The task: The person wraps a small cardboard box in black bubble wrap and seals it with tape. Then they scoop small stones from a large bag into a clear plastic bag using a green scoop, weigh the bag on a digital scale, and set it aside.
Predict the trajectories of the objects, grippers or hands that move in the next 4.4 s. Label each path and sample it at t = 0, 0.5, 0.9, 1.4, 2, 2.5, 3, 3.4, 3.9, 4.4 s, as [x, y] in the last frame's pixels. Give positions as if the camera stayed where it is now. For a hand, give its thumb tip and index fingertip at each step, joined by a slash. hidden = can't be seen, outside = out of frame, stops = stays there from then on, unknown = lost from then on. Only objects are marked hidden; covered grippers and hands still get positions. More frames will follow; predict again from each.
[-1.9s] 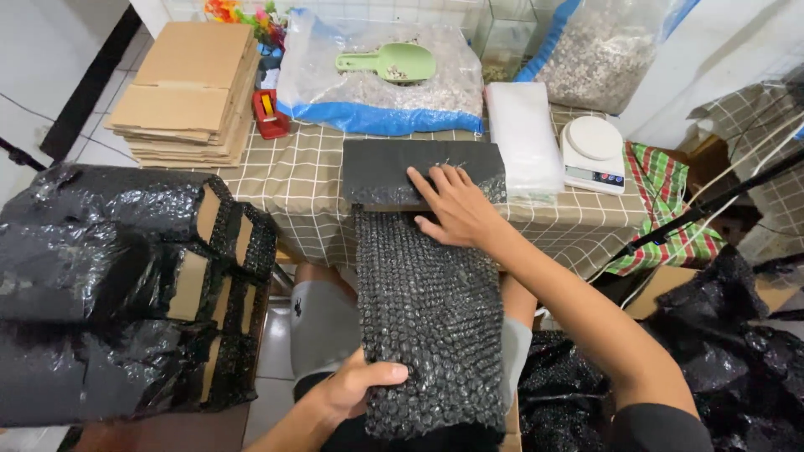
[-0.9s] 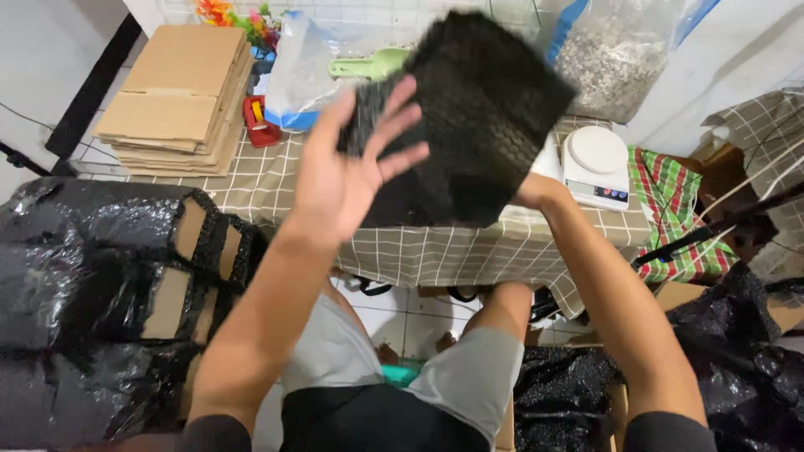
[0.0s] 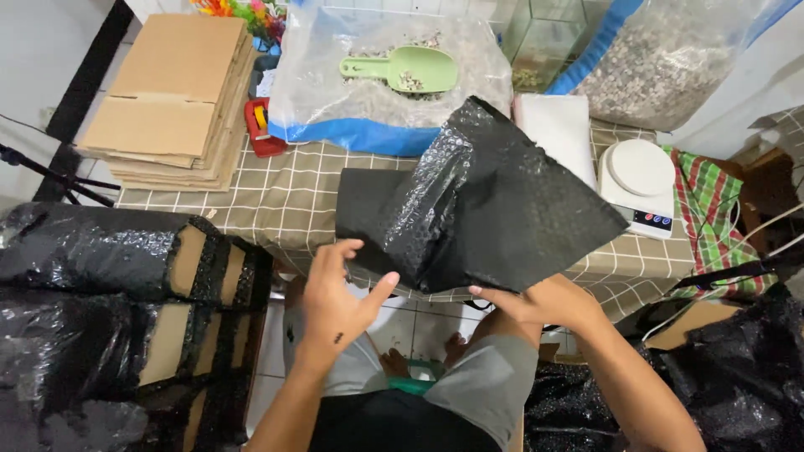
cardboard box in black bubble wrap: [423, 220] [428, 219] [432, 216] [432, 205] [436, 201] [427, 206] [426, 205] [430, 203] [432, 193] [432, 181]
left hand: [397, 276]/[362, 243] [391, 262]/[352, 244] [400, 279]/[383, 274] [386, 228]/[360, 239] [352, 353]/[361, 280] [352, 329]/[373, 335] [384, 237]/[368, 212] [382, 232]/[369, 209] [386, 294]/[347, 278] [360, 380]/[374, 356]
right hand: [485, 293]/[478, 280] [493, 275]/[494, 266] [496, 257]/[487, 240] [488, 188]/[484, 194] [526, 350]/[522, 333] [539, 355]/[531, 353] [450, 233]/[449, 205] [396, 242]/[401, 158] [399, 222]/[388, 165] [399, 213]/[390, 156]

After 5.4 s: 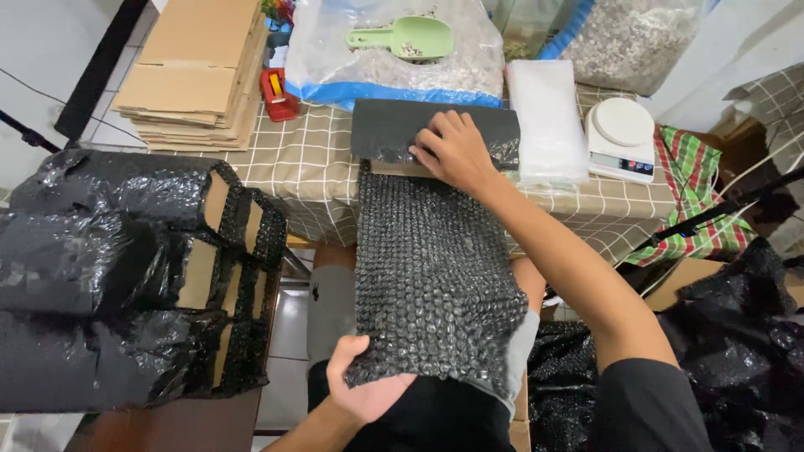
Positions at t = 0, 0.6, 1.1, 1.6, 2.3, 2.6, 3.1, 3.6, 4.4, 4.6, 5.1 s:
cardboard box in black bubble wrap: [435, 141] [437, 137] [447, 140] [426, 141] [426, 133] [431, 123] [439, 125] [436, 124] [431, 128] stops
left hand: [365, 342]/[400, 302] [372, 297]/[388, 245] [377, 72]/[405, 79] outside [384, 180]/[375, 155] [386, 157]/[361, 161] [381, 153]/[371, 157] [371, 138]/[361, 154] [391, 98]/[366, 103] [377, 80]/[365, 95] [373, 71]/[355, 69]
right hand: [414, 144]/[423, 141] [443, 147]/[438, 153] [458, 133]/[449, 123] [469, 185]/[460, 143] [474, 173]/[463, 150] [473, 141]/[471, 127] [499, 114]/[506, 152] [477, 123]/[493, 125] [472, 110]/[481, 108] [477, 90]/[489, 112] [487, 89]/[484, 117]

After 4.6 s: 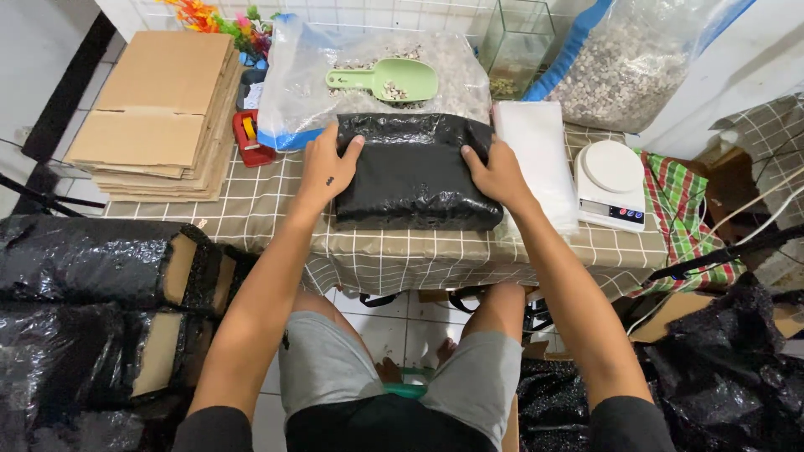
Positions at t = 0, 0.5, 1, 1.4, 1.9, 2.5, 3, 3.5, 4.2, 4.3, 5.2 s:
cardboard box in black bubble wrap: [417, 180] [413, 179] [414, 174] [416, 174] [415, 173] [410, 213] [417, 220] [422, 206] [423, 201] [422, 202] [414, 199]
left hand: [357, 133]/[345, 149] [352, 128]/[334, 122] [359, 174]/[339, 150] [351, 146]/[353, 149] [345, 127]/[348, 150] [343, 233]/[338, 230] [351, 258]/[340, 267] [350, 170]/[350, 178] [354, 143]/[353, 157] [359, 145]/[352, 157] [336, 147]/[335, 143]
right hand: [462, 138]/[474, 160] [471, 137]/[470, 165] [462, 175]/[472, 172] [476, 160]/[480, 155] [484, 139]/[477, 162] [478, 237]/[490, 208] [474, 235]/[494, 234] [499, 197]/[493, 220] [483, 178]/[488, 175] [484, 175]/[487, 171] [396, 242]/[414, 157]

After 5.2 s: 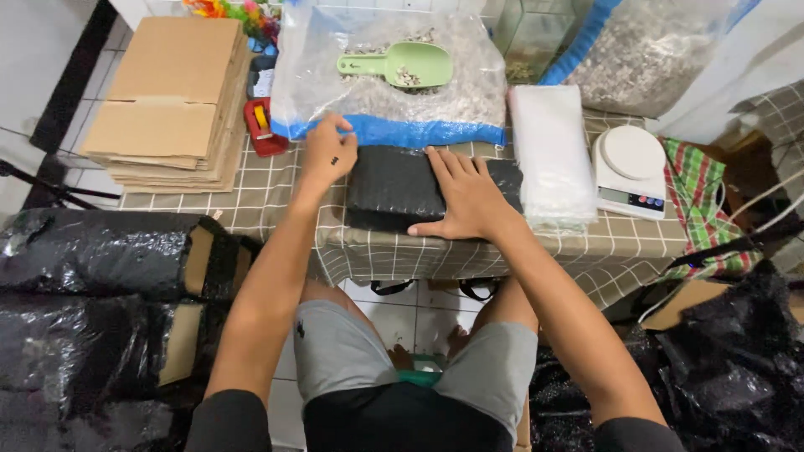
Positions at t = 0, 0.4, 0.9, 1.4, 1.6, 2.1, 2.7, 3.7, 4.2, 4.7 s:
cardboard box in black bubble wrap: [430, 192] [429, 192] [432, 199] [439, 159] [436, 173] [434, 180] [430, 184] stops
left hand: [349, 137]/[348, 133] [445, 192]/[429, 158] [427, 246]/[423, 155] [410, 163]/[427, 137] [430, 218]/[424, 154] [426, 189]/[415, 178] [421, 192]/[418, 175] [290, 149]/[290, 127] [239, 126]/[245, 132] [265, 129]/[262, 137]
right hand: [411, 235]/[430, 149] [425, 230]/[440, 151] [439, 239]/[449, 158] [460, 160]/[458, 132] [438, 217]/[454, 150] [452, 188]/[453, 182] [446, 193]/[453, 174] [438, 196]/[443, 191] stops

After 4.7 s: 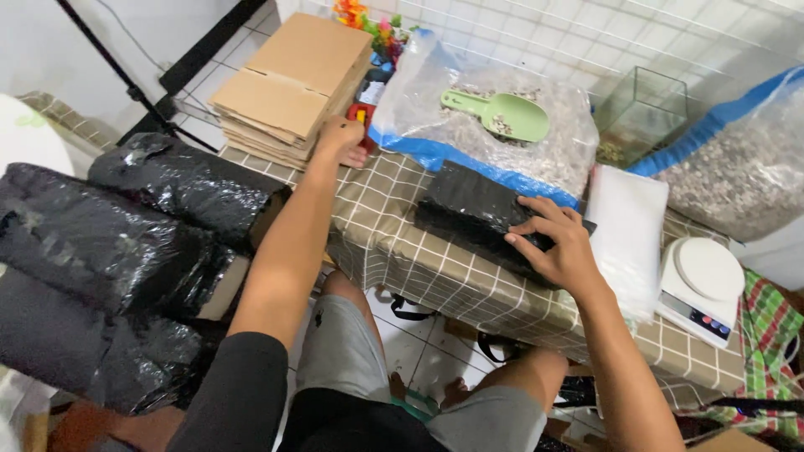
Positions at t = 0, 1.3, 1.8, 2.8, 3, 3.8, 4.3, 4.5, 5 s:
cardboard box in black bubble wrap: [499, 222] [502, 220] [508, 225] [511, 233] [510, 232] [507, 228] stops
left hand: [362, 129]/[354, 136] [352, 153]/[353, 157] [498, 237]/[505, 233] [496, 242]/[499, 234] [497, 241]/[498, 231] [510, 236]/[507, 232] [505, 238]/[512, 227] [489, 250]/[514, 220] [400, 211]/[433, 198]

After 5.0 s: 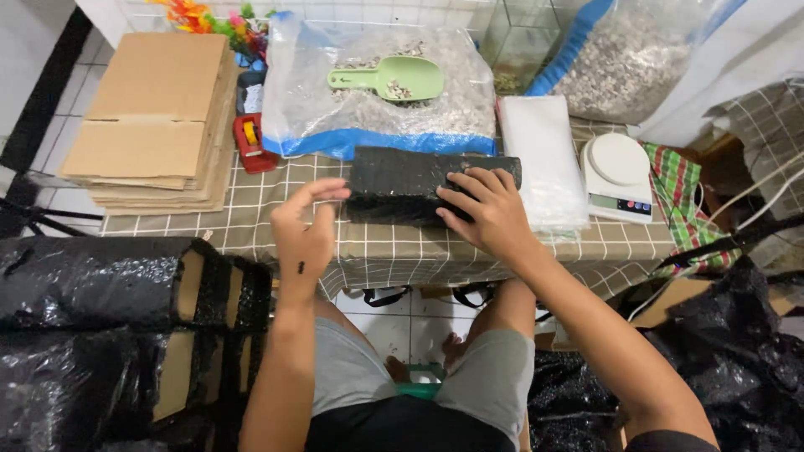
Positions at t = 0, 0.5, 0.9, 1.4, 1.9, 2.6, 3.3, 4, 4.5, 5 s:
cardboard box in black bubble wrap: [432, 187] [440, 195] [434, 191] [438, 194] [454, 177] [295, 277] outside outside outside outside
cardboard box in black bubble wrap: [90, 379] [90, 379] [90, 379] [90, 379] [90, 379] [90, 379] [90, 379] outside outside outside
left hand: [323, 211]/[349, 187] [314, 249]/[328, 225] [306, 249]/[320, 225] [314, 273]/[322, 246] [348, 266]/[336, 233] [289, 377]/[203, 298] outside outside outside outside
right hand: [440, 206]/[439, 192] [442, 225]/[440, 193] [438, 231]/[440, 194] [434, 223]/[422, 137] [483, 148]/[465, 157] [321, 226]/[310, 226] [101, 372]/[74, 257] [30, 365]/outside [30, 381]/[28, 269] [73, 394]/[53, 262]

